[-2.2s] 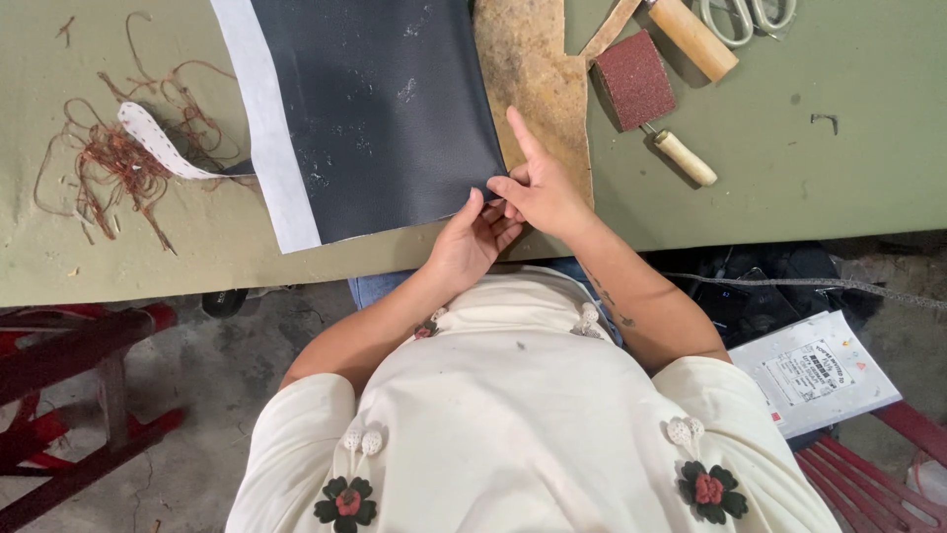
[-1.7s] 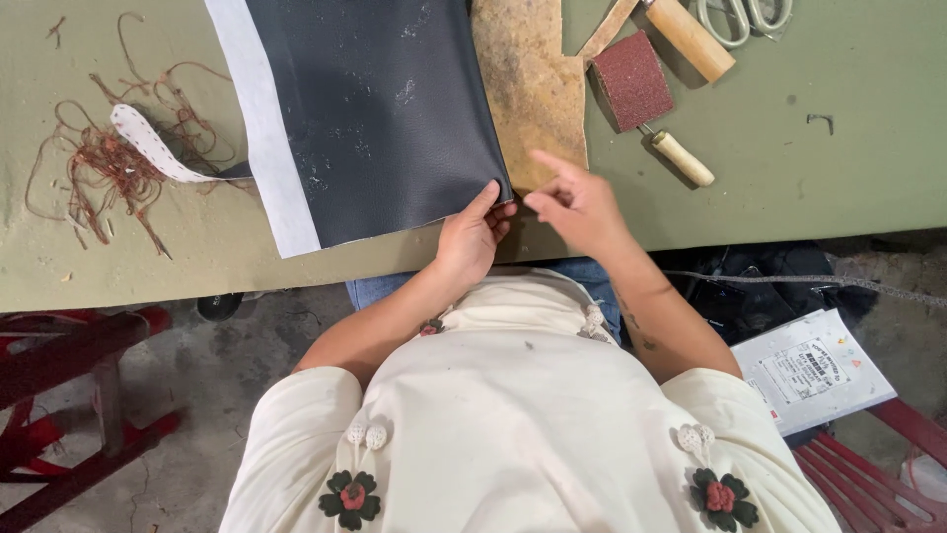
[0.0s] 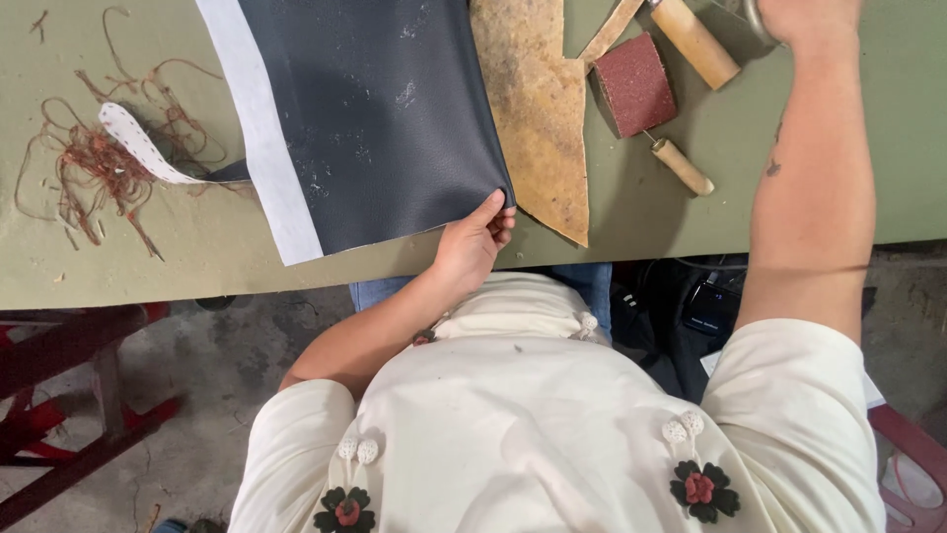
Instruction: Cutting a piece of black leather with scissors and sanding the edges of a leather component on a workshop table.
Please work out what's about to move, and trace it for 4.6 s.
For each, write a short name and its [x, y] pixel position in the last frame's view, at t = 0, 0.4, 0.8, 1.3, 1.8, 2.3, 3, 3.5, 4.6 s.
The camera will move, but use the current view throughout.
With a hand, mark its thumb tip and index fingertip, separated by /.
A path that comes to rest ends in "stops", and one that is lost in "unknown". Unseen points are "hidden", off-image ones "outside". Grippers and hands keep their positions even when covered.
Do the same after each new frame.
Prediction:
black leather sheet with white backing: [370, 96] [377, 111] [392, 130] [389, 125] stops
large metal scissors: [749, 12] [659, 225] [579, 291] [573, 287] [561, 270] [554, 267] [555, 264] [557, 265] [552, 254]
left hand: [502, 195]/[509, 208] [509, 193]/[517, 206] [519, 192]/[529, 204] [516, 192]/[525, 204] [518, 192]/[523, 207] [518, 191]/[522, 209] [520, 190]/[521, 205] [523, 186]/[524, 214] [518, 192]/[521, 219]
right hand: outside [671, 253]/[633, 234] [643, 300]/[551, 315] [634, 292]/[548, 315] [621, 275]/[532, 303] [611, 270]/[538, 304] [591, 262]/[534, 301] [592, 263]/[525, 293] [610, 254]/[526, 282]

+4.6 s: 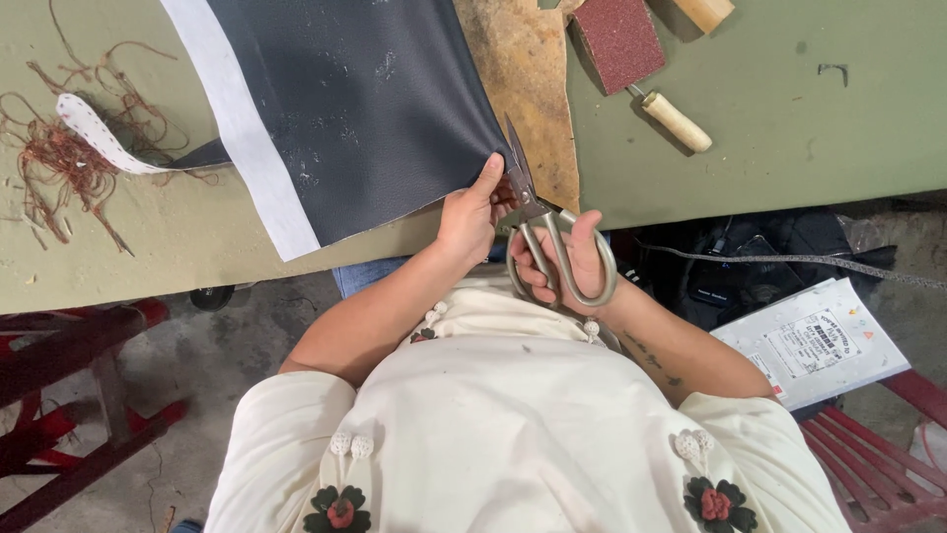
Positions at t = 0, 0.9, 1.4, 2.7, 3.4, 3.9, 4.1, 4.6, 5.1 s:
large metal scissors: [537, 216] [531, 204] [533, 193] [527, 182] [525, 169] [522, 170] [524, 167] [524, 164] [522, 154]
left hand: [499, 153]/[505, 184] [501, 161]/[504, 183] [500, 163]/[500, 192] [506, 165]/[500, 198] [497, 164]/[485, 196] [496, 169]/[479, 197] [496, 166]/[479, 198] [488, 156]/[474, 192] [494, 157]/[481, 190]
right hand: [600, 211]/[513, 251] [568, 194]/[511, 240] [589, 185]/[504, 229] [582, 170]/[495, 217] [590, 152]/[496, 208] [560, 158]/[501, 212] [560, 152]/[502, 208] [563, 148]/[501, 204] [575, 135]/[492, 195]

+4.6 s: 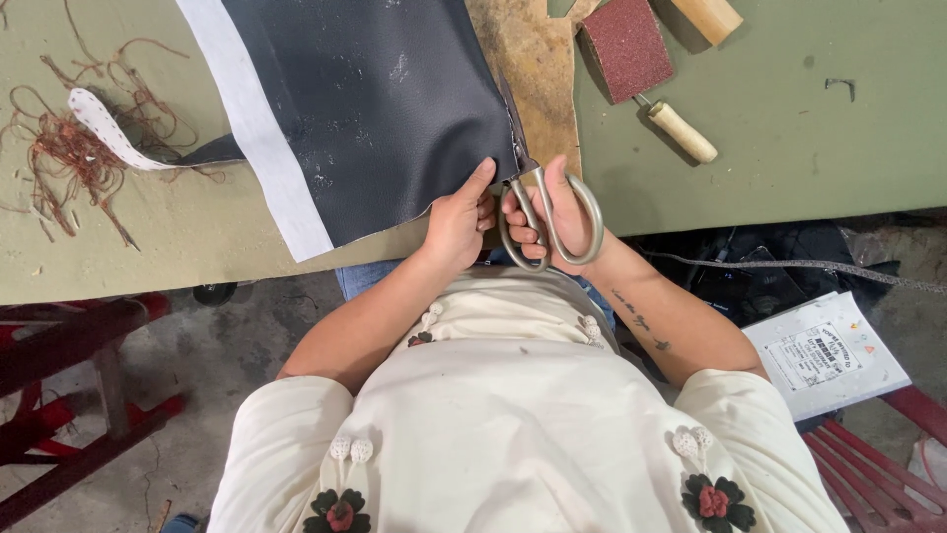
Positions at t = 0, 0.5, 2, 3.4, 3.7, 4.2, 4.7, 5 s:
black leather sheet with white backing: [357, 87] [355, 88] [351, 83] [343, 74] stops
large metal scissors: [528, 170] [526, 160] [522, 150] [514, 133] [511, 128] [510, 118] [506, 115] [504, 102]
left hand: [492, 161]/[478, 196] [499, 162]/[484, 194] [494, 176]/[474, 193] [487, 173]/[473, 187] [484, 174]/[478, 183] [481, 176]/[480, 182] [479, 178]/[476, 181] [478, 183]/[479, 182]
right hand: [567, 155]/[504, 209] [580, 143]/[496, 200] [585, 123]/[496, 194] [564, 115]/[491, 176] [557, 111]/[488, 171] [564, 96]/[484, 162] [553, 96]/[484, 158] [557, 84]/[478, 151]

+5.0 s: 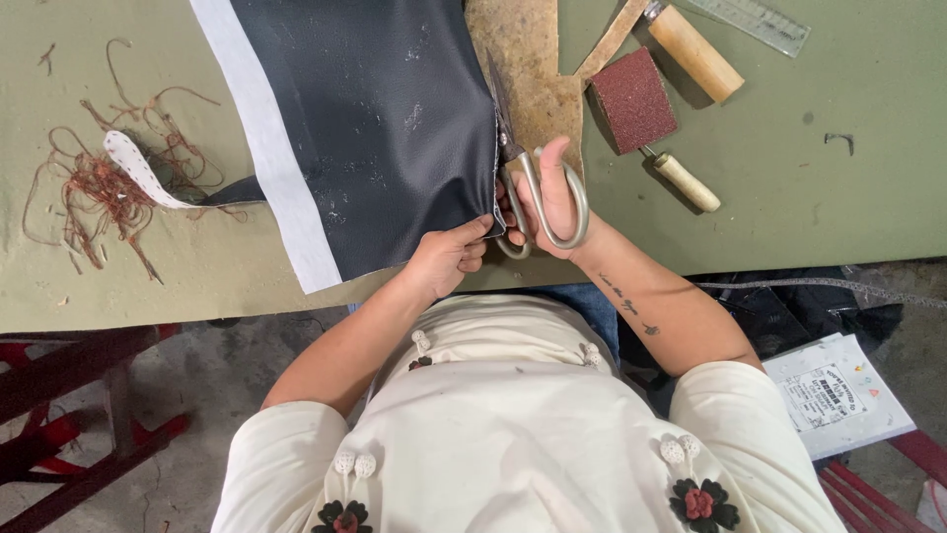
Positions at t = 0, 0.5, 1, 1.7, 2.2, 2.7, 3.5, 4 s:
black leather sheet with white backing: [360, 118] [357, 115] [355, 104] [358, 97] stops
large metal scissors: [516, 155] [512, 151] [509, 145] [509, 137] [509, 126] [503, 86] [506, 92] [500, 66]
left hand: [488, 224]/[490, 224] [489, 221]/[480, 229] [494, 222]/[479, 232] [498, 223]/[476, 245] stops
right hand: [567, 143]/[490, 198] [561, 131]/[489, 192] [544, 131]/[481, 193] [539, 129]/[476, 181] [535, 114]/[457, 138] [546, 47]/[461, 115] [533, 88]/[481, 121] [534, 29]/[451, 82]

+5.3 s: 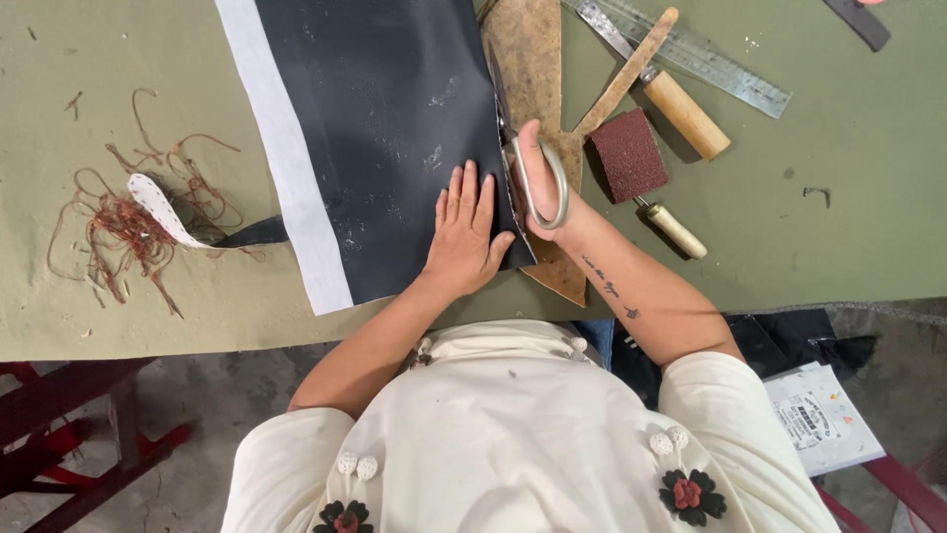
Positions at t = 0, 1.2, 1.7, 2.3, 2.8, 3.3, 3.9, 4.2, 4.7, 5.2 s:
black leather sheet with white backing: [377, 138] [376, 139] [376, 138] [376, 139] [377, 136] [382, 126] stops
large metal scissors: [511, 138] [510, 128] [506, 123] [504, 112] [508, 99] [506, 95] [505, 92] [504, 74] stops
left hand: [511, 234]/[491, 177] [488, 245]/[498, 238] [492, 245]/[497, 244] [491, 247]/[494, 249] [490, 248]/[495, 249] [519, 273]/[505, 239] [467, 46]/outside [473, 47]/[464, 1] [480, 53]/[471, 4] [483, 57]/[473, 7]
right hand: [535, 105]/[459, 140] [539, 107]/[456, 137] [529, 98]/[458, 120] [529, 87]/[455, 117] [543, 76]/[485, 103] [530, 58]/[463, 106] [531, 72]/[467, 94] [540, 46]/[475, 57] [525, 46]/[472, 65] [519, 40]/[463, 50]

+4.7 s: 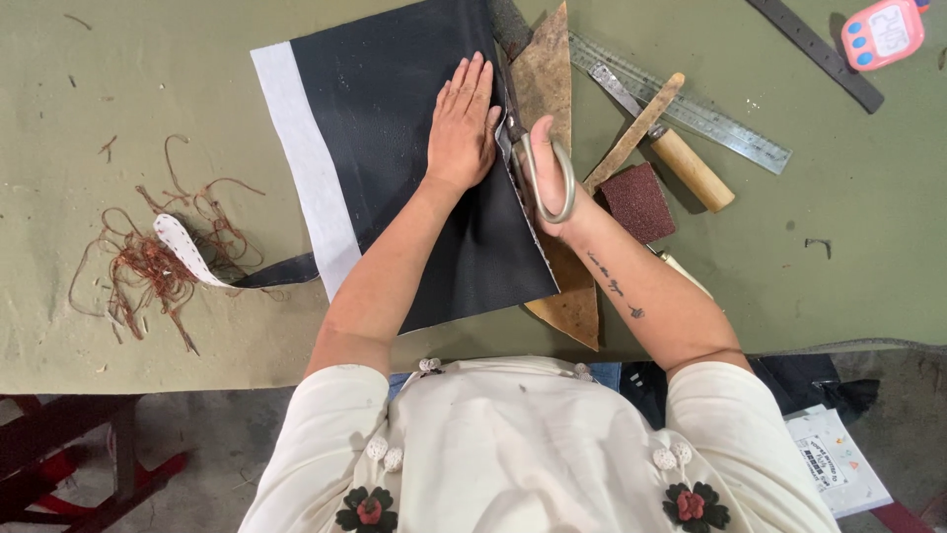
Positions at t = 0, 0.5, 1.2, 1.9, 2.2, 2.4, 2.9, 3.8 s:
left hand: [496, 107]/[488, 64] [499, 111]/[491, 67] [533, 174]/[497, 128] [531, 193]/[495, 179] [502, 181]/[497, 180] [493, 185]/[491, 176] [497, 175]/[476, 178] [502, 92]/[486, 42]
right hand: [544, 112]/[489, 121] [539, 107]/[483, 108] [537, 116]/[489, 123] [540, 128]/[484, 147] [540, 128]/[485, 155] [544, 123]/[507, 170] [565, 121]/[497, 167] [549, 132]/[485, 118]

